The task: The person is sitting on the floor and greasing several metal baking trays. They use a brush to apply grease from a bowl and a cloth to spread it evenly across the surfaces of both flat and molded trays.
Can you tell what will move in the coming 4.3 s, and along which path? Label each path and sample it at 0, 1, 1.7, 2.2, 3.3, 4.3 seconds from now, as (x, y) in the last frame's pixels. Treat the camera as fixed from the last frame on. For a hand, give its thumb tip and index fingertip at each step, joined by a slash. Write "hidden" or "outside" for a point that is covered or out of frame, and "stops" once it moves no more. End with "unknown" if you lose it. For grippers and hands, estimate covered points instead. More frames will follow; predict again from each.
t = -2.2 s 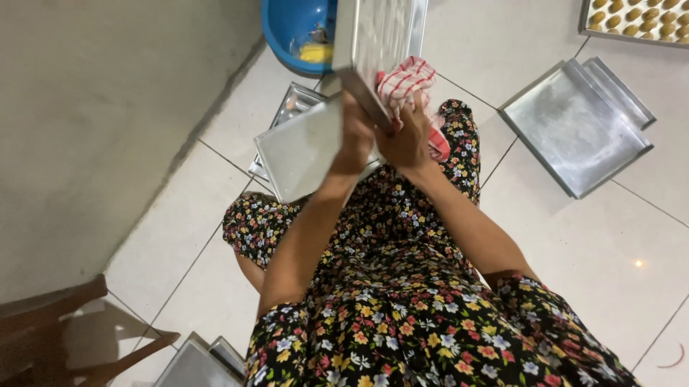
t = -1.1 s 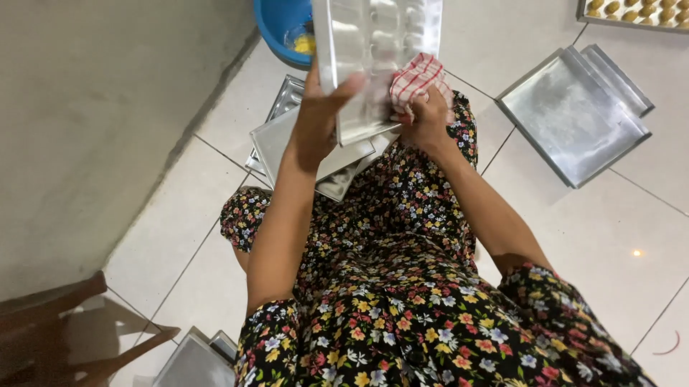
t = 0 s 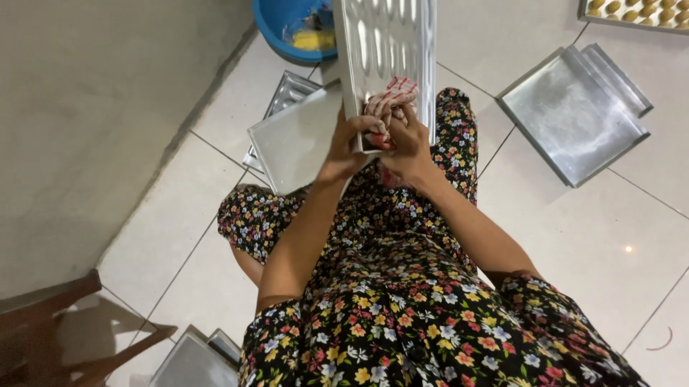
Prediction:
molded metal baking tray: (388, 59) (380, 63) (403, 108) (370, 72) (448, 63) (359, 100)
red and white checkered cloth: (390, 108) (377, 144) (430, 76) (396, 94) (466, 169) (438, 126)
left hand: (393, 135)/(384, 94) (347, 102)/(345, 106) (375, 132)/(377, 140) (388, 107)/(370, 68) (442, 168)/(452, 142) (458, 112)/(416, 87)
right hand: (374, 134)/(375, 132) (359, 164)/(360, 152) (410, 65)/(412, 52) (397, 119)/(370, 110) (457, 25)/(470, 21) (468, 103)/(464, 86)

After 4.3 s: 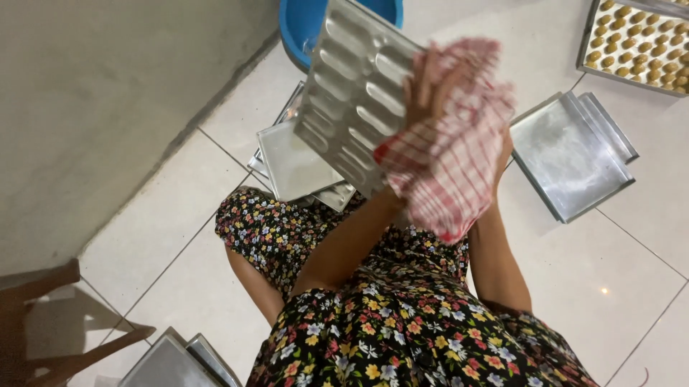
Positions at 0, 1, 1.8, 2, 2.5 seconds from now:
molded metal baking tray: (379, 108) (453, 105) (487, 109) (505, 105) (566, 99)
red and white checkered cloth: (452, 140) (467, 150) (435, 141) (431, 151) (467, 155)
left hand: (473, 130)/(438, 102) (517, 131)/(485, 80) (435, 123)/(440, 119) (430, 118)/(419, 119) (464, 128)/(469, 109)
right hand: (481, 124)/(478, 109) (538, 121)/(541, 120) (597, 142)/(578, 128) (621, 146)/(604, 128) (641, 167)/(641, 152)

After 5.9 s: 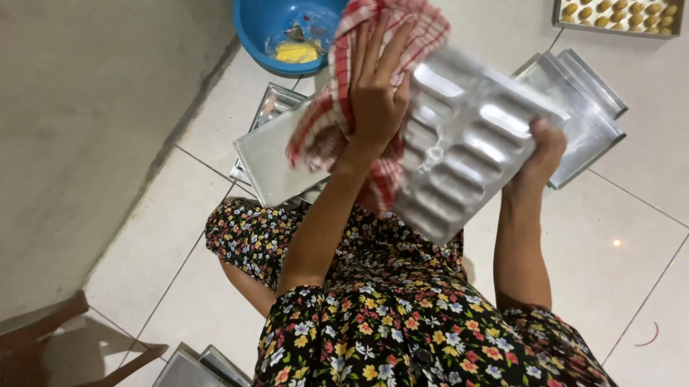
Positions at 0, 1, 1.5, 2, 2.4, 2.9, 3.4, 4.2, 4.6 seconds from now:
molded metal baking tray: (447, 134) (418, 134) (445, 101) (495, 106) (443, 117) (426, 136) (440, 162) (429, 153) (408, 136)
red and white checkered cloth: (361, 97) (426, 122) (425, 134) (434, 137) (422, 233) (395, 223) stops
small pastry brush: (308, 40) (308, 40) (308, 40) (308, 40) (308, 40) (308, 40) (298, 34) (287, 26) (347, 76)
left hand: (409, 76)/(428, 52) (490, 149)/(504, 124) (481, 162)/(501, 151) (447, 162)/(464, 148) (435, 212)/(433, 179) (404, 184)/(396, 166) (385, 185)/(384, 163) (377, 169)/(344, 138) (361, 150)/(324, 115)
right hand: (539, 127)/(524, 121) (549, 127)/(543, 133) (561, 118)/(545, 132) (591, 133)/(581, 119) (420, 161)/(435, 159) (371, 183)/(381, 180) (333, 53)/(329, 48) (317, 30)/(304, 26) (395, 81)/(384, 78)

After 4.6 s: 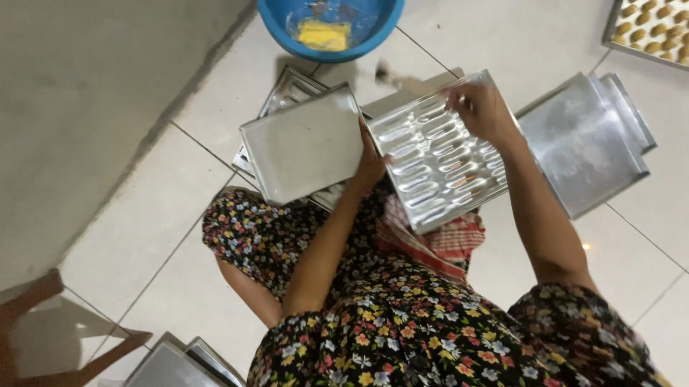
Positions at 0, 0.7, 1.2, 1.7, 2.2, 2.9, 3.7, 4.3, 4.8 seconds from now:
molded metal baking tray: (444, 153) (444, 149) (438, 139) (441, 132) (447, 132) (423, 148) (429, 154) (429, 158) (433, 158)
small pastry brush: (409, 84) (415, 174) (410, 187) (408, 183) (418, 169) (457, 101) (394, 138) (394, 127) (414, 127)
left hand: (391, 157)/(361, 116) (380, 120)/(369, 100) (382, 117)/(371, 94) (382, 127)/(381, 104) (390, 136)/(388, 112) (364, 115)/(353, 102) (373, 101)/(353, 99) (391, 122)/(362, 90) (379, 117)/(367, 96)
right hand: (451, 96)/(439, 91) (430, 183)/(417, 180) (426, 193)/(413, 189) (421, 190)/(416, 189) (423, 172)/(414, 163) (452, 128)/(452, 114) (396, 168)/(397, 157) (403, 169)/(407, 144) (430, 165)/(425, 147)

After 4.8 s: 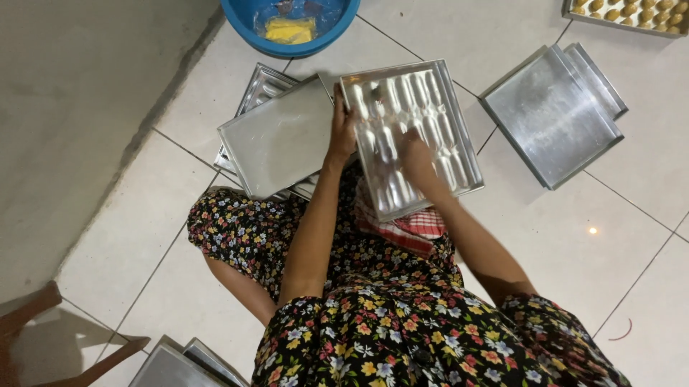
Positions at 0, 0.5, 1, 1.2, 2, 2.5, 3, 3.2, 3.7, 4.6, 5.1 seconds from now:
molded metal baking tray: (410, 140) (402, 141) (396, 139) (412, 133) (392, 129) (398, 129) (402, 124) (395, 122) (401, 114) (414, 119) (417, 116)
small pastry brush: (386, 110) (429, 107) (443, 104) (369, 127) (427, 115) (409, 115) (374, 126) (449, 119) (440, 119) (377, 146) (390, 136)
left hand: (351, 105)/(337, 85) (361, 114)/(336, 85) (345, 107)/(347, 106) (363, 110)/(355, 97) (338, 109)/(338, 95) (345, 108)/(340, 93) (351, 110)/(347, 96) (340, 110)/(338, 103) (347, 110)/(353, 115) (372, 119)/(357, 97) (373, 119)/(359, 101)
right hand: (409, 147)/(402, 130) (429, 138)/(424, 129) (443, 140)/(438, 123) (391, 157)/(377, 137) (429, 155)/(431, 144) (415, 161)/(416, 149) (397, 156)/(389, 144) (451, 149)/(448, 139) (446, 153)/(440, 145) (397, 176)/(388, 153) (405, 183)/(403, 162)

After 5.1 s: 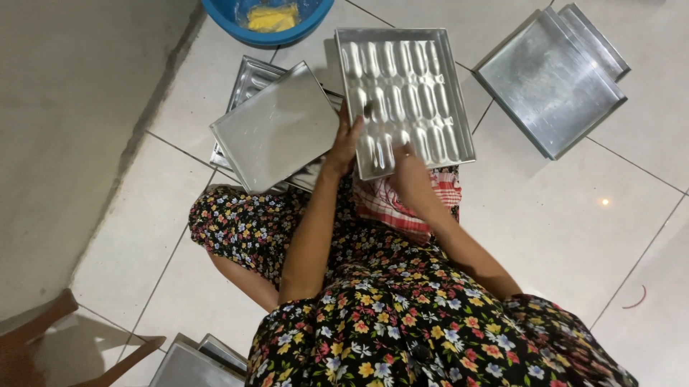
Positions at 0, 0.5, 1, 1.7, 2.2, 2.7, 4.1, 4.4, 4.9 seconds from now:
molded metal baking tray: (404, 102) (400, 102) (396, 98) (403, 79) (396, 73) (392, 80) (423, 111) (414, 116) (413, 109)
small pastry brush: (379, 125) (416, 123) (441, 132) (403, 129) (418, 132) (416, 152) (380, 93) (444, 100) (470, 105)
left hand: (359, 109)/(343, 92) (359, 120)/(345, 95) (353, 119)/(338, 101) (374, 134)/(370, 118) (371, 125)/(370, 108) (339, 100)/(324, 89) (376, 117)/(363, 97) (368, 119)/(354, 102) (358, 124)/(343, 100)
right hand: (398, 172)/(395, 150) (419, 170)/(418, 154) (444, 172)/(436, 155) (418, 172)/(409, 146) (427, 170)/(421, 148) (437, 180)/(421, 168) (404, 134)/(395, 118) (448, 133)/(445, 125) (460, 143)/(454, 134)

